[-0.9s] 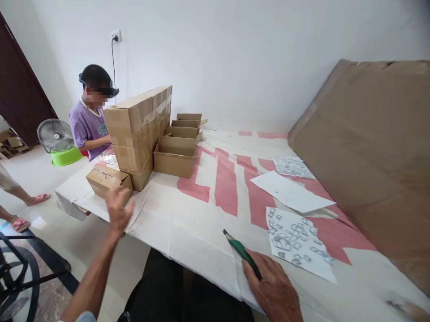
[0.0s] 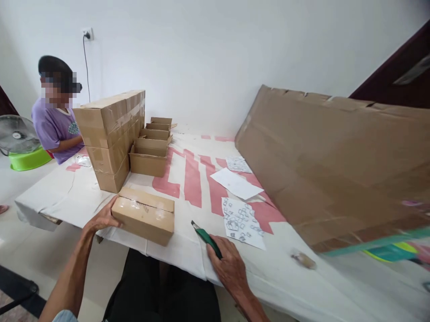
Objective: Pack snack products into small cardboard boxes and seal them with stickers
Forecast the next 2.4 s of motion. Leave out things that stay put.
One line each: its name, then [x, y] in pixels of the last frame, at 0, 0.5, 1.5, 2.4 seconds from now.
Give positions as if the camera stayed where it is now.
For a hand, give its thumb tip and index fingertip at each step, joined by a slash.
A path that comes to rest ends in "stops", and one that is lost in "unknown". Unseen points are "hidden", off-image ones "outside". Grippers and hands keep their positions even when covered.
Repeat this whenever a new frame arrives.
small cardboard box: [144, 215] [179, 230] [151, 213] [154, 217]
small white sticker: hidden hidden [148, 222] [157, 226]
left hand: [123, 225]/[126, 192] [147, 249]/[145, 203] [158, 241]/[143, 221] [164, 244]/[150, 226]
right hand: [209, 244]/[207, 237] [211, 248]/[209, 243] [155, 226]/[151, 227] [159, 220]/[161, 231]

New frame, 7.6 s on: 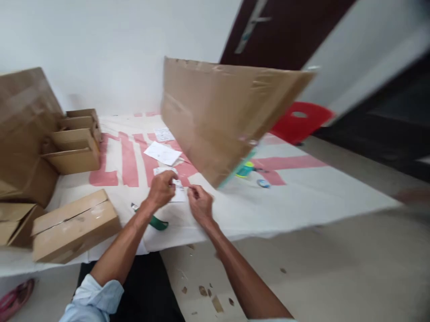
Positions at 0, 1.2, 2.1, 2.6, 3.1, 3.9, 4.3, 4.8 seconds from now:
small cardboard box: [75, 226] [96, 223] [92, 222] [89, 224] [87, 227] [90, 232] stops
green utility knife: [153, 220] [153, 220] [153, 220] [153, 220] [150, 223] [82, 218] [41, 231] outside
left hand: [168, 186]/[177, 182] [74, 262]/[53, 225] [69, 258]/[61, 225] [62, 258]/[52, 224] [59, 262]/[50, 225] [55, 257]/[52, 237] [58, 255]/[59, 230] [58, 254]/[60, 227]
right hand: [189, 190]/[186, 190] [124, 207]/[122, 201] [100, 203]/[98, 201] [100, 205]/[91, 203] [151, 226]/[151, 221] [100, 211]/[101, 213] [82, 214]/[84, 218] [72, 212]/[83, 217]

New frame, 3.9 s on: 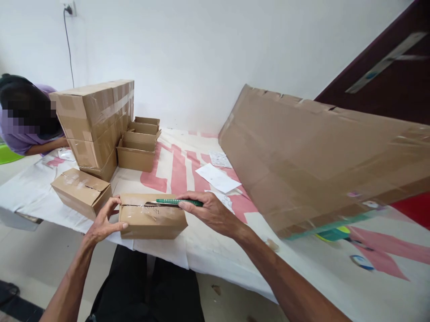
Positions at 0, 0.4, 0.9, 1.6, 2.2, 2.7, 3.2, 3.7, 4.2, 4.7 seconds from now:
small cardboard box: [152, 217] [152, 217] [152, 218] [149, 213] [148, 209] [151, 215] stops
green utility knife: [177, 202] [163, 199] [148, 196] [194, 221] [201, 229] stops
left hand: [127, 224]/[121, 207] [128, 224]/[126, 204] [128, 223]/[127, 203] [119, 203]/[125, 194] [126, 208]/[124, 190] [127, 230]/[120, 186] [127, 228]/[119, 186] [128, 230]/[120, 189] [132, 227]/[122, 187] [132, 227]/[121, 186]
right hand: [180, 203]/[174, 205] [166, 199]/[161, 203] [152, 194]/[161, 202] [193, 227]/[188, 216] [182, 222]/[180, 207] [172, 227]/[181, 205] [178, 242]/[180, 206] [176, 232]/[180, 207] stops

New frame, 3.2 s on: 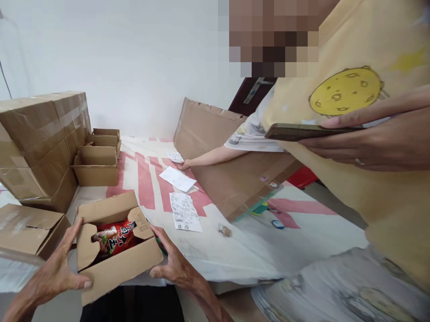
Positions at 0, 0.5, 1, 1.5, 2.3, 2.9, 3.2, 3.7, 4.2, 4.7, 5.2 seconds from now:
small cardboard box: [118, 246] [116, 245] [116, 243] [116, 243] [117, 243] [121, 243] [121, 244] [119, 248] [130, 244] stops
left hand: [89, 273]/[76, 219] [91, 274]/[78, 221] [95, 271]/[80, 220] [95, 270]/[78, 219] [95, 277]/[82, 221] [97, 279]/[82, 223] [96, 282]/[81, 222] [104, 286]/[88, 223] [112, 282]/[89, 221] [108, 277]/[93, 220] [112, 280]/[93, 221]
right hand: [148, 273]/[147, 225] [147, 259]/[147, 226] [145, 256]/[149, 228] [145, 255]/[150, 228] [138, 239]/[137, 225] [155, 227]/[150, 226] [158, 219]/[153, 217] [112, 255]/[105, 252] [102, 274]/[89, 250] [107, 280]/[92, 266] [152, 231]/[146, 226]

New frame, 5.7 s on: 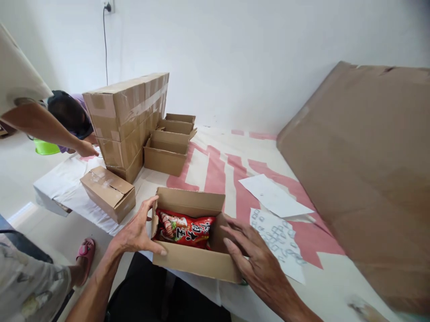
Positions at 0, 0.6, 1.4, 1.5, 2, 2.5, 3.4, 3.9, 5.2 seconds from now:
small cardboard box: [191, 235] [191, 235] [191, 233] [192, 233] [194, 231] [193, 231] [197, 235] [206, 245] [206, 245]
red snack packet: [185, 229] [185, 229] [183, 227] [183, 227] [188, 231] [193, 234] [272, 214] [218, 206] [182, 180]
left hand: [169, 258]/[158, 197] [169, 258]/[156, 196] [168, 254]/[153, 195] [168, 253]/[153, 194] [169, 249]/[156, 191] [168, 246]/[157, 190] [165, 237]/[163, 200] [174, 196]/[171, 191] unknown
right hand: [228, 239]/[218, 229] [227, 238]/[219, 229] [202, 231]/[200, 227] [203, 229]/[200, 226] [208, 234]/[207, 232] [207, 228]/[211, 227] [261, 184]/[271, 189] [229, 178]/[240, 182] [191, 179]/[197, 184]

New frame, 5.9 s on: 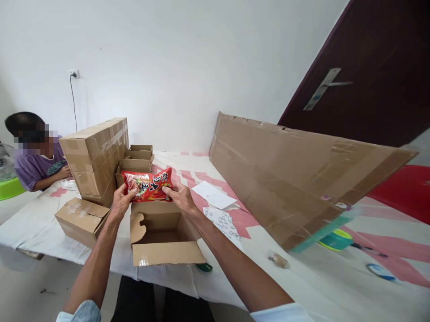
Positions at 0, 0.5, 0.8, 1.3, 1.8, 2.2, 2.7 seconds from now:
small cardboard box: [165, 234] [165, 234] [165, 234] [165, 234] [167, 234] [172, 251] [172, 248]
red snack packet: [148, 185] [150, 171] [157, 156] [165, 167] [160, 185] [143, 191] [139, 193]
left hand: [140, 189]/[137, 186] [139, 177]/[135, 171] [140, 168]/[134, 157] [149, 173]/[146, 165] [146, 204]/[143, 203] [144, 209]/[144, 216] [146, 209]/[142, 210]
right hand: [161, 187]/[166, 189] [171, 177]/[174, 177] [178, 172]/[175, 163] [177, 181]/[175, 175] [169, 192]/[170, 189] [153, 197]/[154, 196] [147, 197]/[149, 196]

